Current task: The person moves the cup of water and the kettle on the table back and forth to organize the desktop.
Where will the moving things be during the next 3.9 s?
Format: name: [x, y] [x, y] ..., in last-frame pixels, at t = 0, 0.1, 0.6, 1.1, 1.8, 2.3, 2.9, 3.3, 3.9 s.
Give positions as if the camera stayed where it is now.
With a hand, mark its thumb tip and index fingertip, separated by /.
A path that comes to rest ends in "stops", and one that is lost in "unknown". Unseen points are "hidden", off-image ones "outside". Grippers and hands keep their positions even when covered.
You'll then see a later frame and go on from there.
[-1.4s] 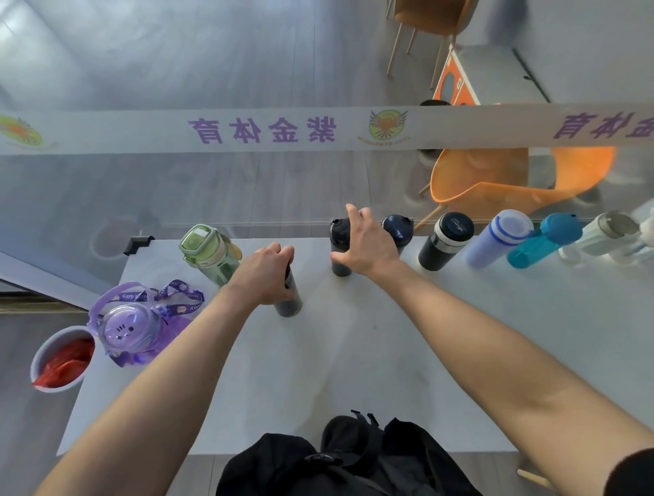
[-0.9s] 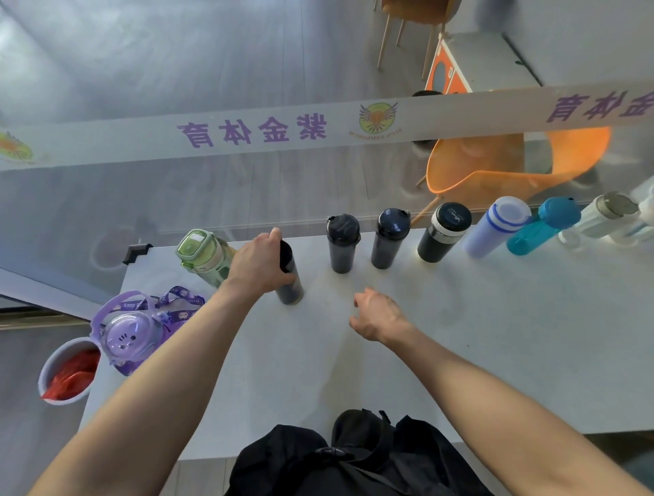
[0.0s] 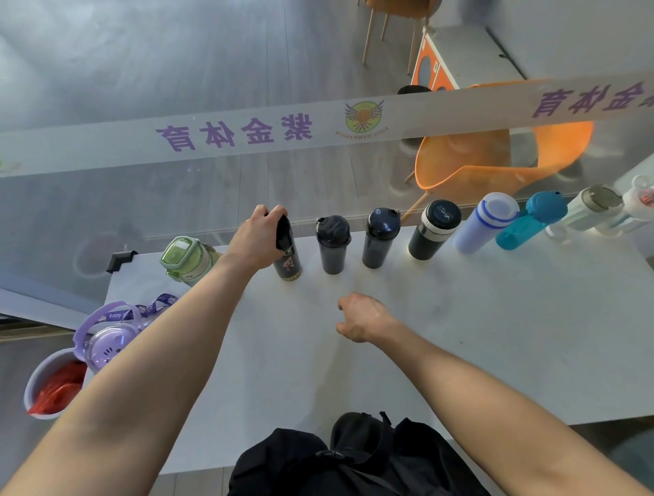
green water bottle: [192, 262] [192, 262] [192, 262] [181, 272] [215, 259] [225, 252] stops
purple water bottle with strap: [116, 337] [116, 337] [116, 337] [116, 337] [116, 337] [116, 337] [113, 354] [118, 303] [124, 278]
left hand: [280, 251]/[283, 220] [279, 253]/[284, 220] [221, 265]/[205, 213] [206, 267]/[210, 230] [218, 263]/[230, 222] [185, 266]/[172, 223] [149, 364]/[123, 317] [138, 320]/[142, 266] [151, 292]/[152, 247]
right hand: [347, 320]/[347, 308] [345, 320]/[346, 307] [292, 315]/[296, 300] [271, 327]/[281, 314] [269, 328]/[281, 314] [265, 337]/[273, 323] [222, 370]/[230, 354] [207, 346]/[220, 332] [204, 339]/[217, 328]

